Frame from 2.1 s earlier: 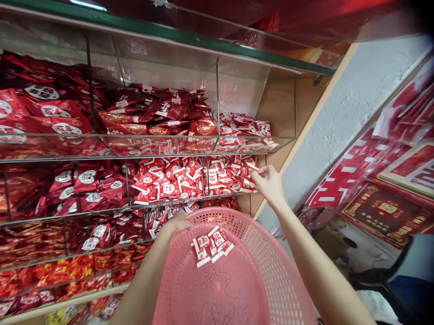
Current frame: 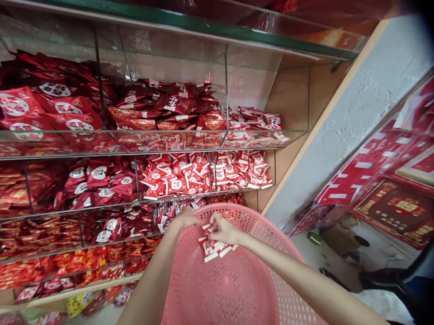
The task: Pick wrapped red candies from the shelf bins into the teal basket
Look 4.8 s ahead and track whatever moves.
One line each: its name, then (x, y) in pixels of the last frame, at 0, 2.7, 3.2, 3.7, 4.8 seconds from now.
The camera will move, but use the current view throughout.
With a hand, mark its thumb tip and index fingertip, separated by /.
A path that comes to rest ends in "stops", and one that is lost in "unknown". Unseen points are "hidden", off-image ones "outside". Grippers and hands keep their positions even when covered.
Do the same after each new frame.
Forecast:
red and white wrapped candy: (209, 232) (218, 232) (214, 235) hidden (216, 235)
right hand: (211, 238)/(212, 226) (226, 227)/(231, 220) (226, 233)/(229, 229) (219, 234)/(224, 229) (253, 183)/(252, 185)

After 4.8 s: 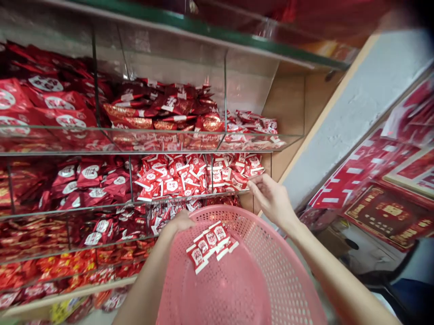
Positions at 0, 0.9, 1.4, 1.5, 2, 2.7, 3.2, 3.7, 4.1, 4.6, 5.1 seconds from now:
pink perforated plastic basket: (234, 277) (231, 279) (234, 270) (234, 270) (223, 268) (218, 263) (221, 273) (223, 285) (222, 285) (220, 278) (218, 271)
red and white wrapped candy: (255, 180) (195, 241) (199, 252) (199, 252) (191, 250) (191, 250) (191, 253) (192, 252) hidden hidden hidden
red and white wrapped candy: hidden hidden hidden hidden hidden hidden (225, 170) (232, 179) (195, 235) (190, 246) (189, 248)
left hand: (197, 223)/(196, 224) (198, 222)/(197, 223) (196, 222)/(195, 222) (195, 222)/(194, 222) (188, 213)/(186, 216) (188, 216)/(185, 213) (188, 218)/(185, 216) stops
right hand: (249, 186)/(249, 188) (200, 239)/(193, 242) (256, 229)/(252, 224) (288, 235)/(279, 232) unknown

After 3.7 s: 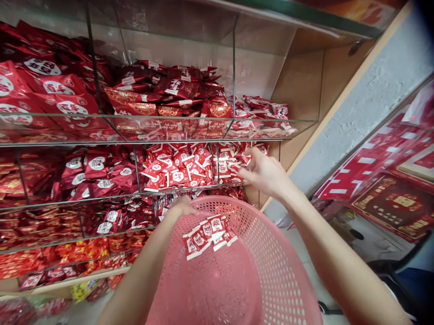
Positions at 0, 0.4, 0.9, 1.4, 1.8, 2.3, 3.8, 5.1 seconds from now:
pink perforated plastic basket: (229, 271) (228, 271) (226, 264) (224, 258) (227, 253) (228, 253) (221, 257) (226, 260)
red and white wrapped candy: (239, 169) (201, 225) (196, 235) (195, 237) stops
red and white wrapped candy: hidden hidden hidden hidden hidden (225, 163) (211, 218) (212, 221)
right hand: (239, 171)/(242, 158) (202, 228)/(203, 217) (195, 244)/(196, 230) (194, 252)/(192, 231) (224, 182)/(221, 183) (219, 167)/(224, 161) (211, 210)/(216, 206) (217, 210)/(208, 203)

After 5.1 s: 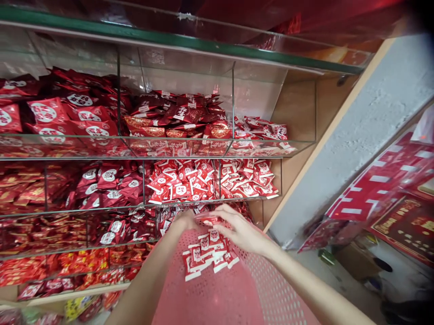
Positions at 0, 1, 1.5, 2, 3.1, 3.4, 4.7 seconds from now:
pink perforated plastic basket: (228, 282) (224, 282) (223, 281) hidden (226, 277) (226, 278) (221, 276)
red and white wrapped candy: hidden hidden hidden hidden (228, 166) (228, 170) (199, 238)
right hand: (218, 225)/(209, 218) (201, 245)/(199, 236) (203, 239)/(197, 238) (206, 249)/(202, 245) (222, 162)/(227, 161) (227, 166)/(232, 169) (192, 244)/(202, 233)

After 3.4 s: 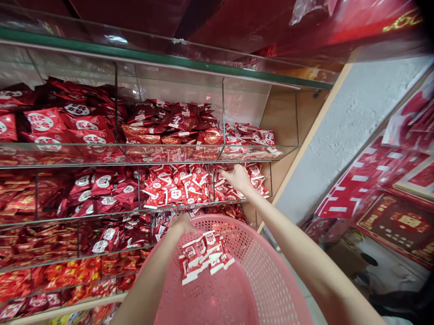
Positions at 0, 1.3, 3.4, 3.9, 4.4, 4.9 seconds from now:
pink perforated plastic basket: (222, 281) (217, 279) (228, 291) (226, 290) (224, 289) (227, 287)
red and white wrapped candy: (221, 174) (195, 242) hidden hidden hidden hidden
right hand: (221, 170)/(226, 173) (188, 248)/(198, 237) unknown

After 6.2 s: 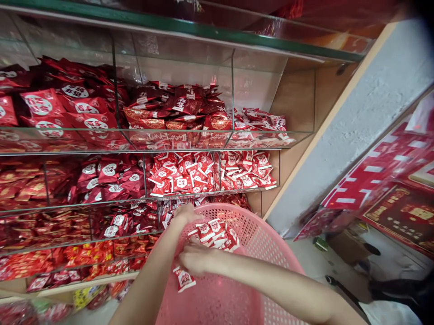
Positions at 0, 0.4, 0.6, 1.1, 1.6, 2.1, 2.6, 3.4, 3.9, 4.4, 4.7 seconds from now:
pink perforated plastic basket: (224, 274) (223, 272) (231, 273) (232, 273) (232, 274) (228, 276) (227, 272) (231, 278) (230, 279) (226, 279) (230, 277)
red and white wrapped candy: (232, 237) (232, 236) (232, 236) (232, 235) (232, 235) (232, 235) (232, 234) (233, 234) (237, 239) (205, 282) (186, 255)
red and white wrapped candy: hidden hidden hidden (248, 171) (246, 177) (195, 244) (185, 256) (186, 256) (186, 256) (186, 257) hidden
right hand: (190, 268)/(187, 271) (192, 248)/(191, 249) (209, 215)/(214, 218) (241, 181)/(249, 172) (243, 176)/(250, 172) (196, 246)/(198, 234) (183, 257)/(182, 260) (232, 244)/(233, 236) (240, 247)/(240, 235) (203, 296)/(207, 284) (186, 256)/(183, 255)

